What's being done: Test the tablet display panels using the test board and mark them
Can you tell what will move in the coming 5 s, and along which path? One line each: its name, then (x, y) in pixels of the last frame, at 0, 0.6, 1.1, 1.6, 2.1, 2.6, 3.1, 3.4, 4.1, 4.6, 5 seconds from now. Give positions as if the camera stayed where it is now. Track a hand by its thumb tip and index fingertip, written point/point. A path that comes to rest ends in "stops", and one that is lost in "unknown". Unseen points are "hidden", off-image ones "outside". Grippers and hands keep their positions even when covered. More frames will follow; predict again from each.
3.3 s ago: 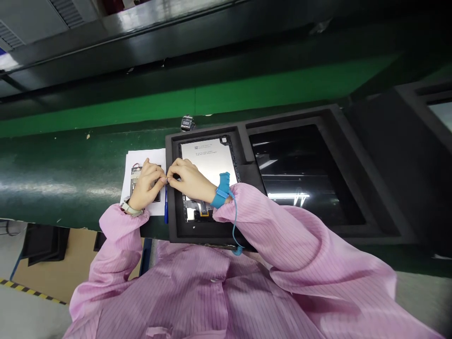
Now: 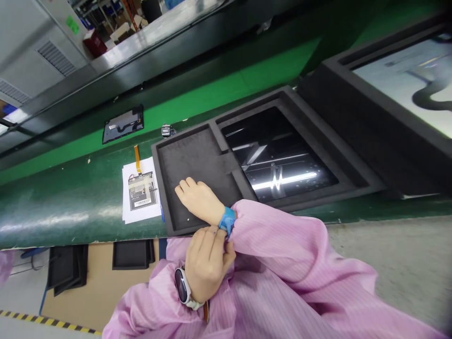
tablet display panel: (275, 155) (275, 155) (275, 155) (275, 155) (274, 148) (321, 112) (270, 115) (196, 177) (192, 176) stops
orange flex cable: (138, 159) (138, 159) (138, 159) (138, 159) (138, 159) (138, 159) (138, 159) (138, 159) (138, 160) (135, 160) (142, 168)
left hand: (226, 238)/(228, 232) (225, 236)/(230, 233) (215, 234)/(215, 245) (225, 235)/(229, 231) (196, 208)/(196, 199) (194, 208)/(194, 199) (168, 206)/(179, 192) (143, 195)/(145, 187) (141, 163)/(129, 151) (133, 154)/(142, 161) (149, 163)/(153, 170)
right hand: (184, 193)/(183, 195) (186, 191)/(184, 193) (186, 191)/(184, 192) (191, 190)/(188, 191) (245, 171)/(257, 147) (383, 123)/(348, 103) (314, 155)/(305, 139) (216, 173)/(210, 171) (204, 166)/(195, 163) (176, 172)/(185, 172) (174, 171)/(175, 166)

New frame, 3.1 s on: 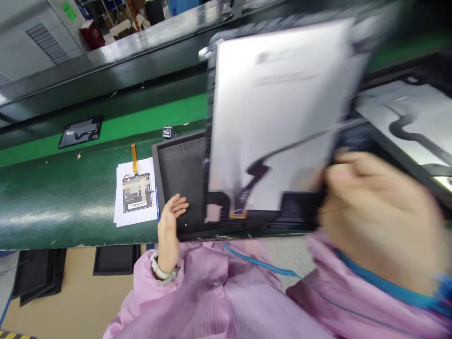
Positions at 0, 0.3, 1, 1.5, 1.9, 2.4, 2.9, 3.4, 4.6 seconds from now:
tablet display panel: (279, 127) (196, 182) stops
orange flex cable: (135, 159) (135, 159) (135, 159) (134, 159) (141, 167) (146, 175) (160, 184) stops
left hand: (168, 209)/(179, 196) (141, 196)/(143, 188) (138, 162)/(126, 148) (132, 152)/(140, 160) (149, 164)/(151, 171) (155, 171)/(155, 181) (162, 182)/(160, 190) stops
right hand: (322, 169)/(309, 153) (218, 178)/(211, 176) (204, 171)/(195, 167) (178, 175)/(186, 175) (175, 173)/(176, 168) (167, 180)/(172, 186) (166, 184)/(172, 189) stops

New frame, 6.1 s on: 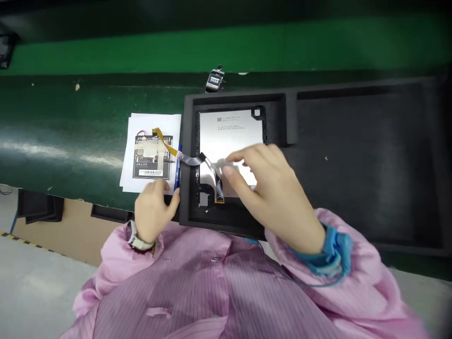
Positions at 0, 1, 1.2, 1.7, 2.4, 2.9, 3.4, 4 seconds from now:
blue marker pen: (177, 172) (278, 207) (307, 217) (277, 206) (286, 218) (291, 274) (148, 189) (177, 172)
blue pen cap: (177, 189) (191, 247) (206, 229) (216, 220) (220, 224) (222, 257) (144, 217) hidden
left hand: (173, 187)/(167, 194) (190, 249)/(196, 257) (203, 235)/(211, 219) (215, 226)/(223, 215) (220, 229)/(224, 220) (217, 259)/(226, 262) (149, 213)/(149, 198) (202, 206)/(202, 187)

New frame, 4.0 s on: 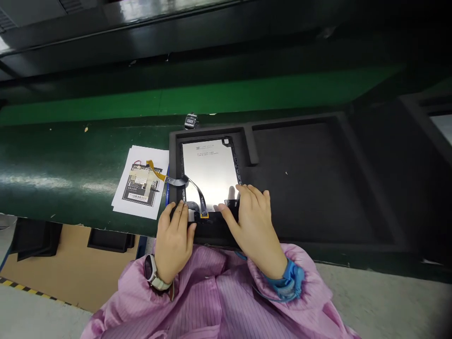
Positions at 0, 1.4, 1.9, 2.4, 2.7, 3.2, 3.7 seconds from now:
tablet display panel: (210, 179) (175, 171) (167, 177) (163, 175) (187, 172) (203, 177) (199, 177)
right hand: (222, 203)/(233, 187) (153, 234)/(158, 197) (193, 210)/(187, 175) (183, 222)/(186, 181) (207, 222)/(214, 181) (184, 215)/(194, 154) (193, 208)/(194, 189)

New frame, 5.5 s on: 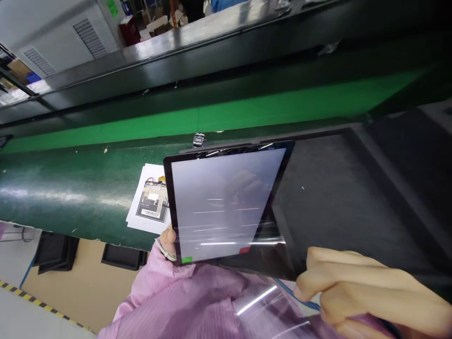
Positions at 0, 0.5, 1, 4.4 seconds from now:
clear protective film: hidden (208, 269) (224, 165) (276, 203)

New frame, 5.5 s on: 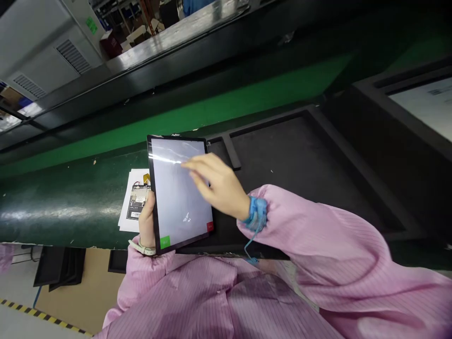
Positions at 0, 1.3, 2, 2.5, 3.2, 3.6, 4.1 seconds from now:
tablet display panel: (181, 192) (211, 193) (235, 195) (208, 191) (201, 191) (201, 191) (206, 197)
orange flex cable: (146, 178) (146, 178) (146, 178) (149, 200) (157, 198) (130, 187) (130, 187)
left hand: (151, 188)/(169, 178) (156, 222)/(156, 209) (150, 215)/(145, 200) (159, 199)/(160, 206) (161, 197)/(162, 204) (146, 195)/(127, 178) (184, 218)/(180, 189)
right hand: (193, 173)/(177, 171) (198, 149)/(199, 134) (237, 159)/(234, 133) (220, 163)/(217, 158) (164, 200)/(168, 205) (185, 163)/(184, 169) (190, 154)/(202, 157)

